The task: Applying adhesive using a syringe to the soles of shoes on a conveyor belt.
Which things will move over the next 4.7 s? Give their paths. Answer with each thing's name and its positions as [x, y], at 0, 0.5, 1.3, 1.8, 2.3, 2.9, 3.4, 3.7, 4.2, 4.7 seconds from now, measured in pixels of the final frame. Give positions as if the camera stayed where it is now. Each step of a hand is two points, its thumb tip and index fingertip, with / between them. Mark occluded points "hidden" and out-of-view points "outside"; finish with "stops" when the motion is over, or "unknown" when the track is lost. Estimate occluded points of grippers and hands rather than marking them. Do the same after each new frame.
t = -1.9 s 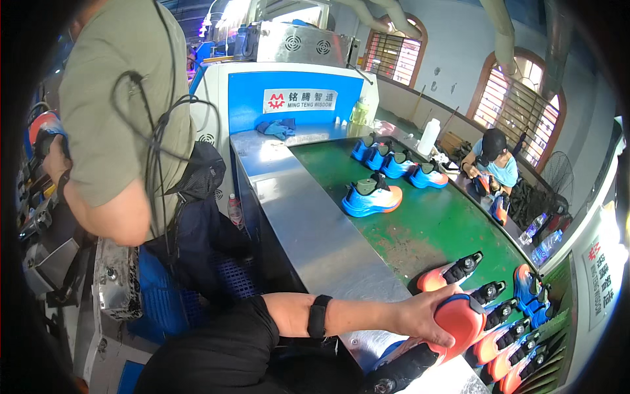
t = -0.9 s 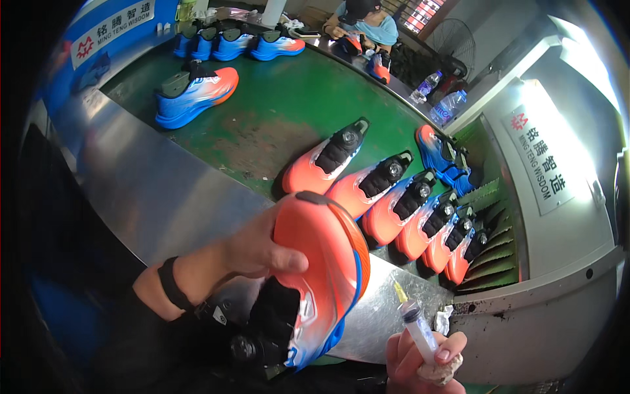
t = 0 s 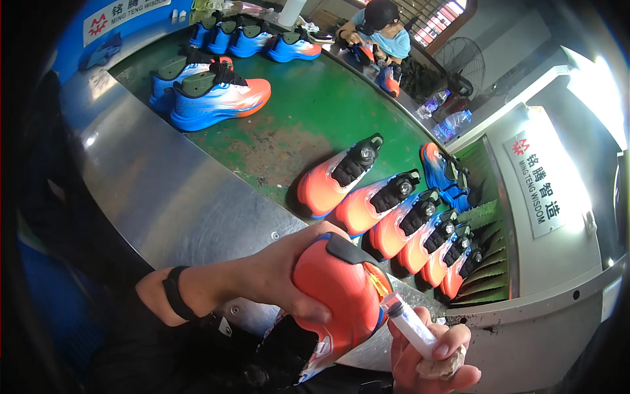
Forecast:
adhesive syringe: [411, 326] [401, 328] [367, 348] [343, 367] [336, 362] [313, 340] [312, 361] outside outside outside
orange and blue sneaker: [325, 305] [325, 294] [321, 280] [321, 289] [283, 294] [267, 297] [274, 305] [280, 305] [304, 314] [313, 313]
left hand: [324, 333]/[351, 249] [320, 294]/[343, 226] [317, 251]/[332, 211] [297, 210]/[315, 209] [229, 201]/[238, 184] [172, 311]/[186, 284] [228, 365]/[254, 335] [258, 374]/[283, 361] [304, 371]/[324, 366] [323, 362]/[339, 356]
right hand: [471, 390]/[426, 352] [451, 380]/[416, 347] [408, 392]/[376, 372] outside/[347, 389] outside/[334, 381] [301, 379]/[307, 357] outside/[312, 379] outside outside outside

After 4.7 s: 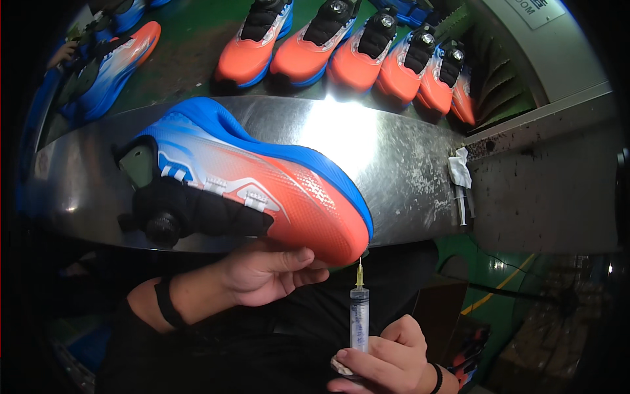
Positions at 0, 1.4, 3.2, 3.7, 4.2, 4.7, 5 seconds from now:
adhesive syringe: [359, 321] [330, 307] [371, 169] [367, 170] [366, 170] [402, 200] [410, 214]
orange and blue sneaker: [251, 187] [261, 174] [214, 29] stops
orange and blue sneaker: [113, 74] [113, 74] [113, 74] [118, 67] [145, 143] [174, 150] [168, 148]
left hand: [302, 252]/[328, 236] [299, 235]/[339, 231] [76, 94]/[86, 106] [80, 89]/[80, 101] [124, 217]/[138, 235] [113, 98]/[124, 108] [132, 77]/[137, 77]
right hand: [330, 381]/[344, 355] [305, 340]/[311, 332] [335, 225]/[349, 189] [336, 221]/[351, 186] [333, 225]/[347, 189] [378, 236]/[393, 210] [401, 239]/[410, 213]

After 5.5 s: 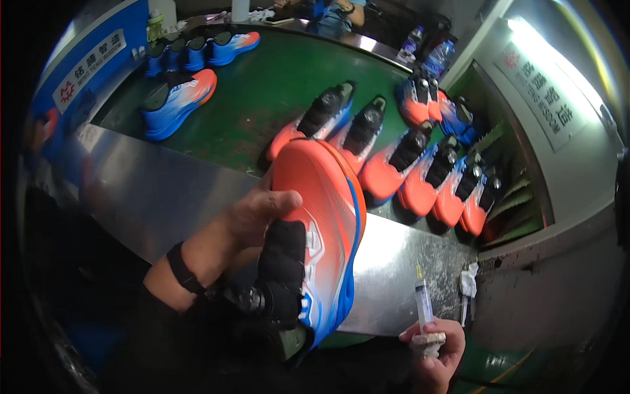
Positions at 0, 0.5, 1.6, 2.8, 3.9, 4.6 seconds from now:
adhesive syringe: [424, 306] [395, 296] [375, 288] [339, 331] [320, 315] [296, 323]
orange and blue sneaker: [310, 246] [310, 266] [295, 259] [280, 236] [238, 247] [261, 273]
left hand: [304, 203]/[328, 162] [281, 284]/[297, 186] [264, 267]/[285, 180] [258, 194]/[289, 172] [176, 214]/[182, 202] [209, 335]/[234, 304]
right hand: [430, 357]/[426, 333] [479, 393]/[414, 326] [437, 370]/[390, 318] [374, 382]/[348, 360] [311, 366]/[315, 340] [294, 375]/[296, 347]

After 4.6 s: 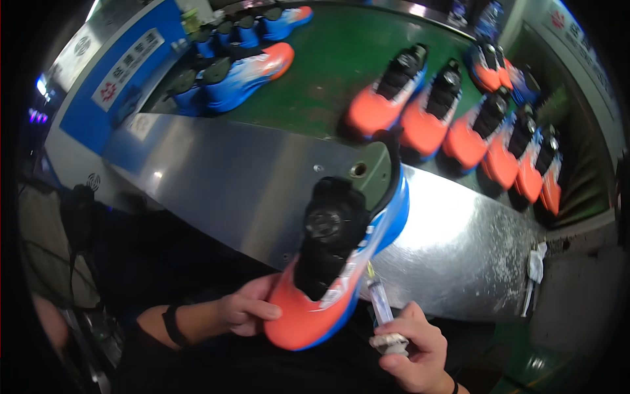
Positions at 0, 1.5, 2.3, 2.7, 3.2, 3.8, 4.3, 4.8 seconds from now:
adhesive syringe: [381, 303] [428, 381] [414, 367] [476, 292] [471, 259] stops
orange and blue sneaker: [340, 246] [399, 258] [414, 248] [336, 265] [307, 104] [360, 80] stops
left hand: [279, 316]/[308, 280] [406, 316]/[429, 307] [414, 302]/[439, 308] [264, 322]/[292, 284] [224, 154]/[246, 137] [294, 97]/[292, 105] [179, 80]/[190, 94] [199, 80]/[200, 91]
right hand: [371, 362]/[376, 330] outside [382, 387]/[396, 383] [429, 328]/[456, 306] [421, 305]/[451, 274] [423, 302]/[450, 272] [422, 300]/[449, 272] [427, 298]/[452, 271]

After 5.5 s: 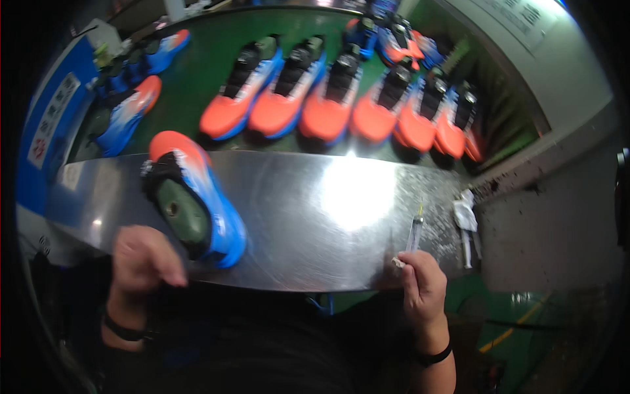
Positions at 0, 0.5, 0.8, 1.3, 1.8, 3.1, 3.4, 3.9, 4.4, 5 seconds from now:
adhesive syringe: [414, 236] [449, 257] [441, 266] [425, 254] [414, 258] [270, 220] [278, 218] [314, 235] [325, 267] [318, 296]
orange and blue sneaker: [195, 200] [180, 195] [178, 192] [171, 234] [280, 198] [271, 225] [262, 220] [262, 220] [255, 211] [247, 210]
left hand: [151, 245]/[167, 268] [146, 142]/[156, 148] [141, 129]/[151, 127] [158, 241]/[176, 202] [232, 132]/[265, 123] [215, 243]/[242, 158] [212, 233]/[231, 153] [204, 220]/[230, 139] [196, 194]/[234, 136] [192, 143]/[214, 131]
right hand: [404, 266]/[404, 256] [447, 278]/[447, 273] [442, 290]/[442, 284] [428, 274]/[421, 270] [405, 308]/[411, 274] [331, 351]/[295, 247] [337, 331]/[303, 249] [366, 328]/[333, 267] [354, 336]/[337, 296] [352, 346]/[328, 326]

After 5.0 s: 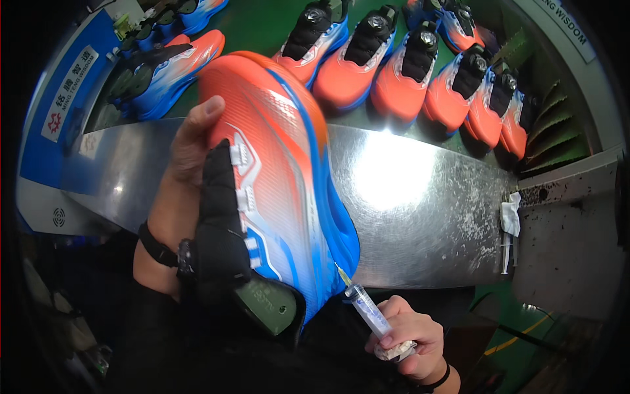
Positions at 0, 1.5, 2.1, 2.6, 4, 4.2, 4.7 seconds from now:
adhesive syringe: [369, 310] [314, 293] [379, 383] [415, 380] [386, 361] [433, 332] [429, 217]
orange and blue sneaker: [274, 192] [272, 231] [287, 237] [309, 232] [333, 219] [291, 238] [205, 192]
left hand: [208, 102]/[238, 92] [220, 318]/[248, 275] [291, 335]/[323, 311] [342, 313]/[371, 300] [364, 291]/[395, 290] [295, 334]/[341, 309] [148, 273]/[170, 225]
right hand: [410, 374]/[378, 346] [323, 359]/[320, 328] outside outside [355, 388]/[367, 387] [385, 365]/[406, 356] [386, 266]/[411, 232]

